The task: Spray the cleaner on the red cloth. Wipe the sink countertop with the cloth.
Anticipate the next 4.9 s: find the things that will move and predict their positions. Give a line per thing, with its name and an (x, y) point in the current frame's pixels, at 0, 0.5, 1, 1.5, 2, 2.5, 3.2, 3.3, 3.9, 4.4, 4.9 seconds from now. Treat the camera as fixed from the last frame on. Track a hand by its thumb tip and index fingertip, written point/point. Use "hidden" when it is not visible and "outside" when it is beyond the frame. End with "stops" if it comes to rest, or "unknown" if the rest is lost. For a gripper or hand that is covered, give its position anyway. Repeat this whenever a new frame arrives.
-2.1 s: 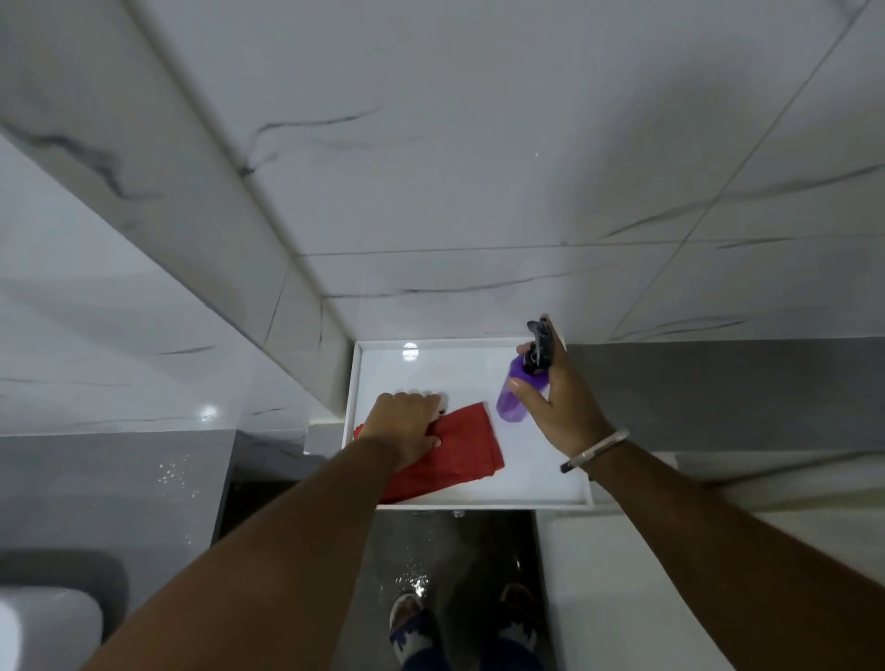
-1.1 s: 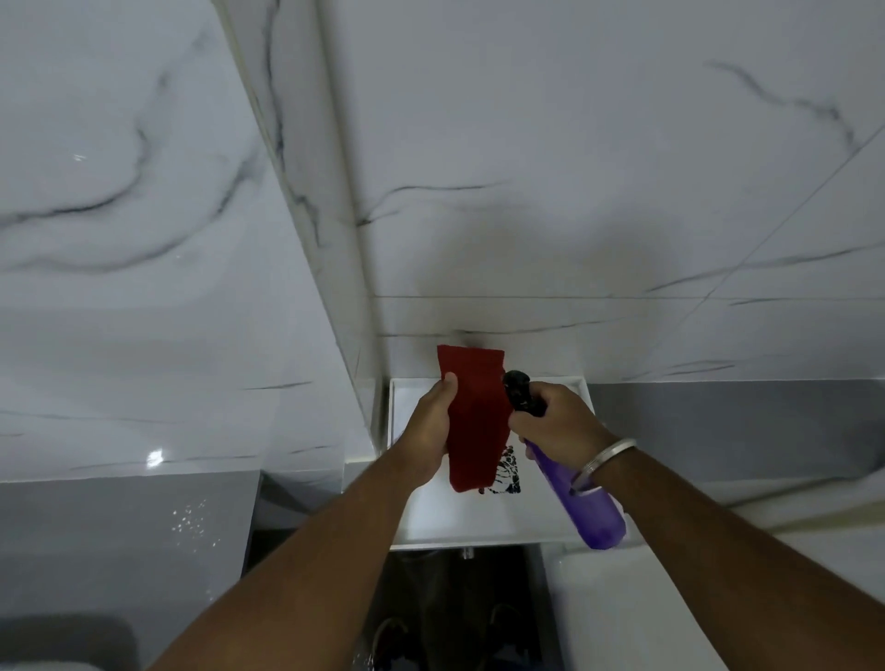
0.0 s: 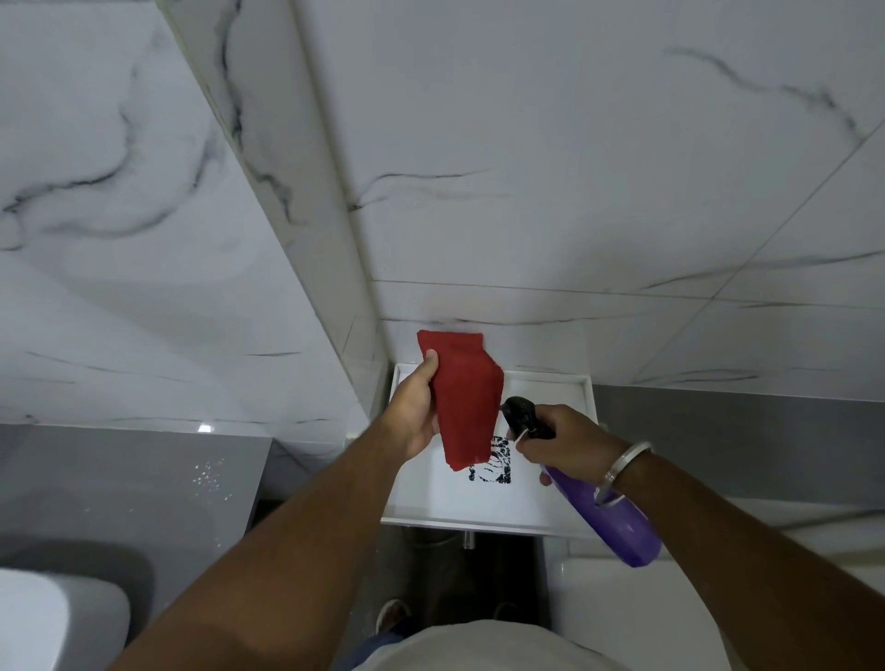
red cloth: (463, 397) (471, 407) (466, 401) (461, 408) (460, 426) (341, 475) (207, 467) (209, 465) (194, 472) (191, 558) (201, 502)
purple spray bottle: (592, 498) (573, 440) (592, 504) (558, 417) (563, 416) (563, 416) hidden hidden hidden hidden hidden
left hand: (434, 352)/(467, 369) (442, 363)/(474, 380) (435, 357)/(468, 371) (465, 389)/(458, 380) (453, 412)/(444, 420) (281, 474)/(285, 465) (141, 474)/(152, 469) (140, 469)/(151, 457) (48, 513)/(67, 505) (44, 511)/(64, 497) (38, 520)/(9, 496)
right hand: (524, 446)/(523, 446) (513, 383)/(511, 382) (504, 453)/(507, 446) (536, 386)/(557, 357) (530, 479)/(593, 445) (353, 490)/(358, 478) (224, 464)/(217, 448) (230, 453)/(219, 439) (220, 496)/(202, 463) (231, 543)/(196, 526) (235, 518)/(202, 496)

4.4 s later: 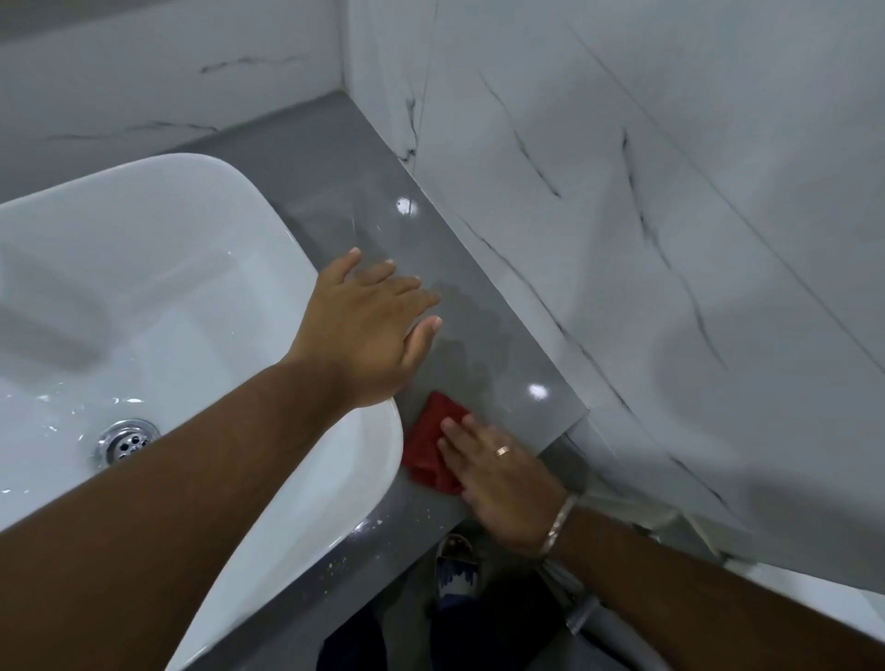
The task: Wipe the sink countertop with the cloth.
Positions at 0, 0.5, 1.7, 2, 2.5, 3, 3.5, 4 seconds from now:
red cloth: (433, 443) (479, 400) (443, 449) (205, 643) outside (506, 387) (427, 469) (205, 651)
left hand: (426, 315)/(427, 299) (425, 326)/(404, 258) outside outside outside outside outside outside
right hand: (475, 471)/(459, 418) (496, 451)/(486, 396) (446, 498)/(459, 446) outside/(225, 618) outside (478, 445)/(480, 405) (463, 494)/(440, 450) outside/(225, 633)

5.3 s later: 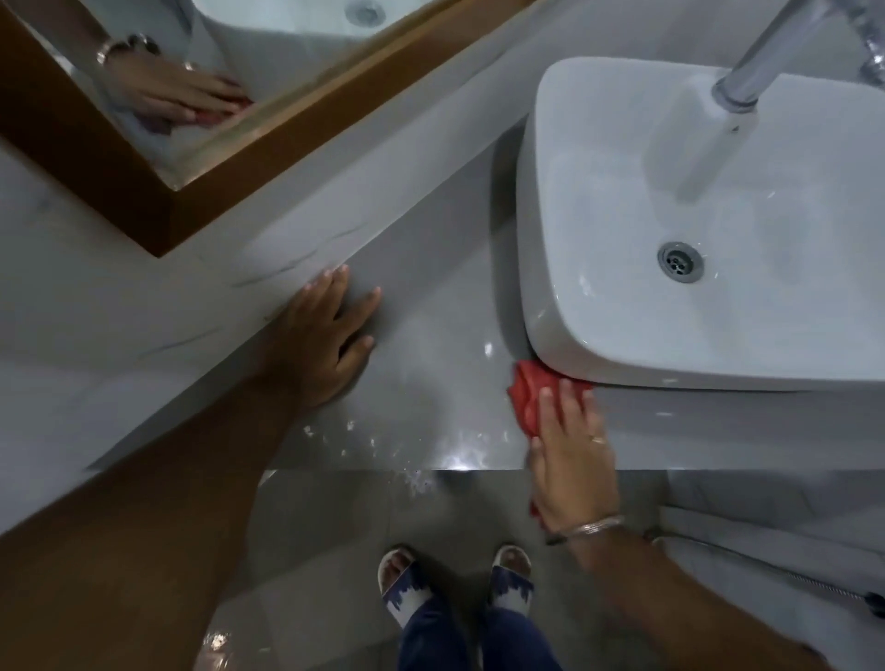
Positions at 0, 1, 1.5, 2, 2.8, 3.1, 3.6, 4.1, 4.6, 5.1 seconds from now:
red cloth: (536, 396) (462, 362) (452, 350) (391, 381) (351, 351) (302, 419) (283, 430) (244, 447) (235, 387) (302, 374)
left hand: (367, 341)/(369, 295) (363, 336)/(366, 294) (356, 335)/(366, 294) (355, 338)/(360, 294) (143, 392)/(130, 297) (152, 395)/(136, 298) (135, 375)/(141, 301) (124, 370)/(139, 296) (122, 368)/(146, 294) (112, 367)/(136, 291)
right hand: (530, 445)/(543, 393) (453, 418)/(467, 360) (449, 420)/(441, 364) (415, 428)/(396, 374) (341, 405)/(352, 348) (349, 462)/(335, 407) (322, 502)/(301, 441) (271, 508)/(244, 452) (229, 447)/(249, 372) (290, 386)/(295, 327)

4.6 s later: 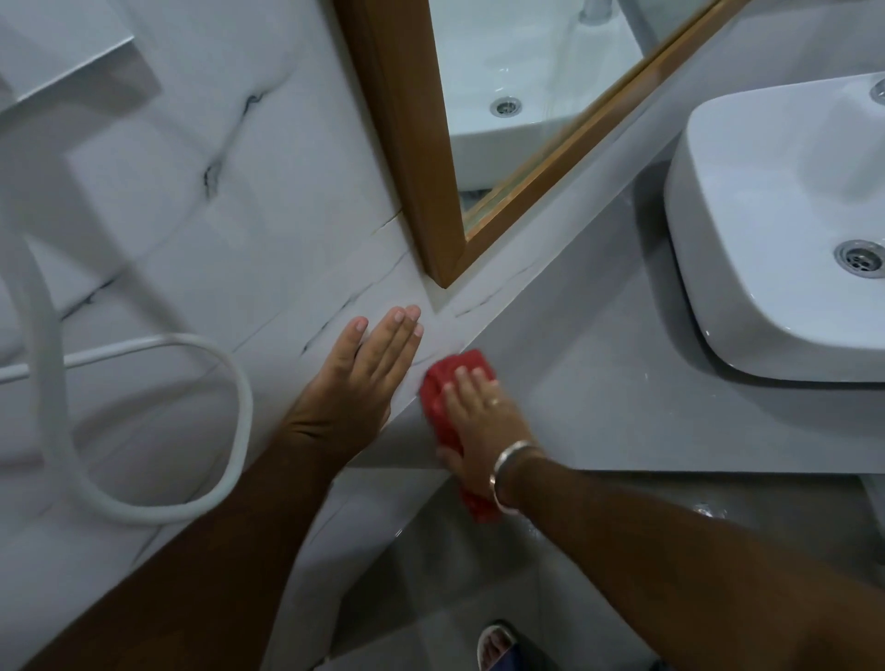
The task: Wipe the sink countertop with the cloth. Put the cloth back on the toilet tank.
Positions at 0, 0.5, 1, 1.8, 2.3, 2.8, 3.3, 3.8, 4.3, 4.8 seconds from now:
red cloth: (445, 401) (496, 389) (658, 447) outside outside outside outside outside outside outside
left hand: (401, 376)/(417, 321) (396, 374)/(413, 319) (548, 428)/(526, 371) (658, 402)/(616, 365) (830, 482)/(830, 432) outside outside outside outside outside
right hand: (446, 450)/(453, 390) (489, 399)/(487, 351) (687, 483)/(663, 406) outside outside outside outside outside outside unknown

